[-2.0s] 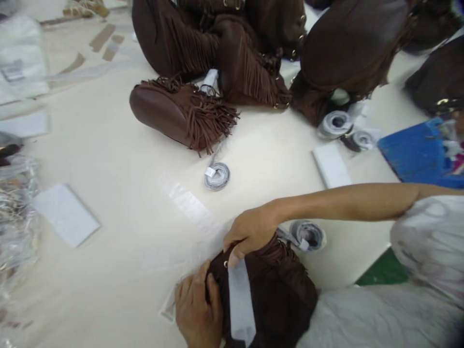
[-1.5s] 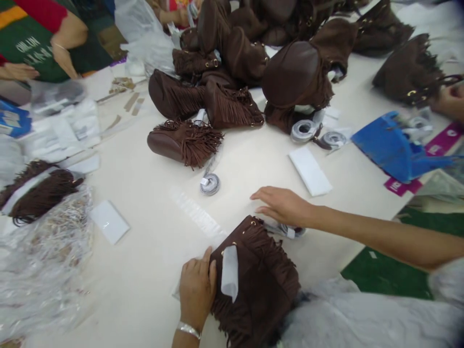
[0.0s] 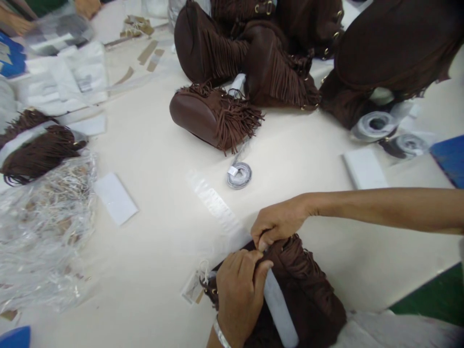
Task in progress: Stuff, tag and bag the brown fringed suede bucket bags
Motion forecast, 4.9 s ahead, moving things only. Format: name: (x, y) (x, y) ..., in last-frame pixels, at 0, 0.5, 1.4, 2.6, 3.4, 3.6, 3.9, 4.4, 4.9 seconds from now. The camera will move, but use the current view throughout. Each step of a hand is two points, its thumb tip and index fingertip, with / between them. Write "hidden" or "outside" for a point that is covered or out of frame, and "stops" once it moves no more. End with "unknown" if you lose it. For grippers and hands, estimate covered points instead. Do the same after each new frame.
brown fringed suede bucket bag: (286, 295) (279, 283) (294, 343) (294, 324) (294, 311) (296, 314) (284, 309) (280, 329) (289, 330)
left hand: (266, 267)/(265, 264) (257, 259)/(258, 258) outside outside/(334, 335) (326, 302)/(326, 281) (328, 303)/(323, 279) (324, 302)/(322, 280) (323, 303)/(319, 279) outside
right hand: (266, 255)/(264, 259) (273, 277)/(260, 259) outside/(345, 337) (350, 332)/(341, 325) (365, 342)/(354, 338) (395, 337)/(387, 301) (338, 303)/(330, 286) (365, 317)/(349, 306) (330, 305)/(310, 292)

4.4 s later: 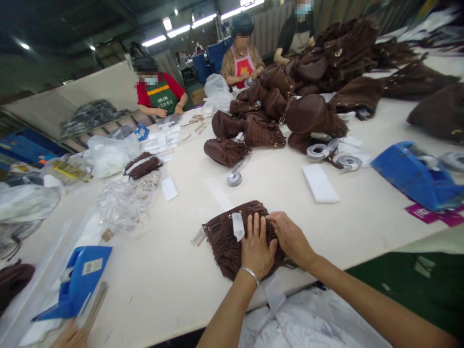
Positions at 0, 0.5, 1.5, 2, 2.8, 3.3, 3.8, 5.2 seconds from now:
brown fringed suede bucket bag: (239, 238) (246, 244) (241, 244) (241, 243) (243, 249) (245, 248) (245, 244) (247, 233)
left hand: (273, 240)/(266, 218) (266, 276)/(252, 252) (220, 278)/(224, 274) (236, 269)/(226, 263) (233, 273)/(236, 273) (239, 282)/(233, 269) (233, 277)/(236, 269) (251, 270)/(252, 268)
right hand: (280, 226)/(271, 218) (272, 234)/(260, 224) (255, 255)/(238, 251) (253, 256)/(240, 249) (248, 253)/(250, 253) (249, 251)/(247, 250) (264, 261)/(246, 263) (275, 253)/(255, 255)

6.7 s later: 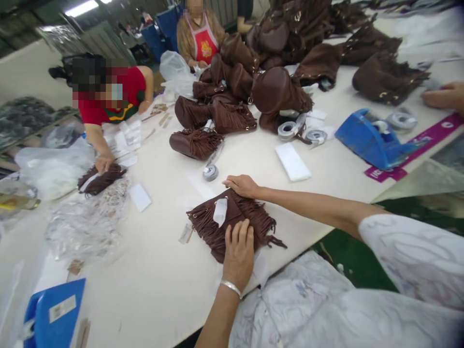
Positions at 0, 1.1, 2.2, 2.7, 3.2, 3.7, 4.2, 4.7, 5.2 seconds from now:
left hand: (247, 242)/(252, 230) (256, 243)/(256, 222) (234, 235)/(214, 223) (234, 236)/(208, 231) (221, 260)/(212, 243) (220, 255)/(217, 249) (222, 248)/(222, 252) (221, 261)/(218, 256) (225, 270)/(222, 263)
right hand: (224, 183)/(227, 186) (251, 198)/(247, 187) (233, 188)/(229, 183) (227, 177)/(232, 184) (251, 216)/(241, 200) (264, 219)/(251, 216) stops

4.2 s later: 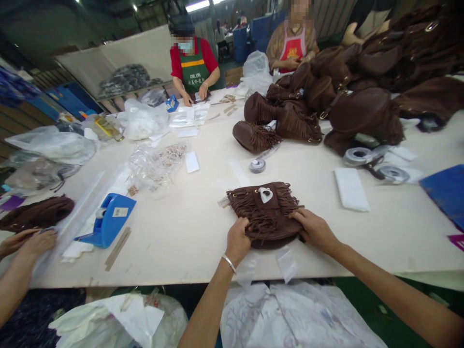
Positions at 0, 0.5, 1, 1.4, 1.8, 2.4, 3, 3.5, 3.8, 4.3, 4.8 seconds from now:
brown fringed suede bucket bag: (265, 214) (264, 212) (263, 214) (262, 214) (260, 212) (262, 207) (268, 209) (264, 209) (264, 209) (260, 207) (258, 206)
left hand: (252, 228)/(252, 232) (248, 239)/(248, 233) (251, 246)/(250, 240) (246, 242)/(246, 240) (238, 244)/(242, 245) (281, 244)/(284, 236) (286, 252)/(284, 225) (254, 244)/(254, 224) (253, 243)/(252, 223) (266, 248)/(269, 237) (268, 248)/(270, 241)
right hand: (302, 227)/(289, 219) (302, 227)/(289, 219) (301, 227)/(290, 219) (300, 227)/(290, 220) (295, 226)/(290, 225) (297, 226)/(290, 225) (299, 243)/(288, 227) (291, 236)/(282, 223) (289, 234)/(282, 222) stops

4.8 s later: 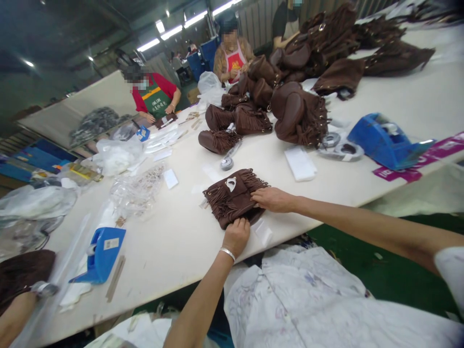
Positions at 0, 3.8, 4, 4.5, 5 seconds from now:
white folded packing sheet: (299, 162) (299, 162) (296, 158) (306, 153) (242, 230)
right hand: (257, 206)/(252, 203) (283, 166)/(289, 160) (287, 171)/(297, 158) (312, 159)/(317, 159) (260, 222)/(248, 220)

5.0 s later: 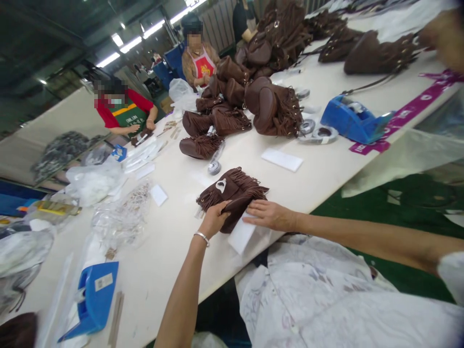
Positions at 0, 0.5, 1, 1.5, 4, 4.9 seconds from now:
brown fringed suede bucket bag: (232, 196) (232, 195) (232, 196) (231, 196) (240, 211) (240, 205)
white folded packing sheet: (243, 233) (239, 224) (244, 221) (249, 213) hidden hidden
left hand: (230, 213)/(236, 202) (222, 224)/(235, 207) (232, 229)/(236, 213) (237, 228)/(237, 215) unknown
right hand: (258, 221)/(246, 221) (254, 213)/(243, 211) (253, 213)/(251, 212) (256, 211)/(255, 200) (233, 171)/(235, 171) (197, 194)/(203, 196)

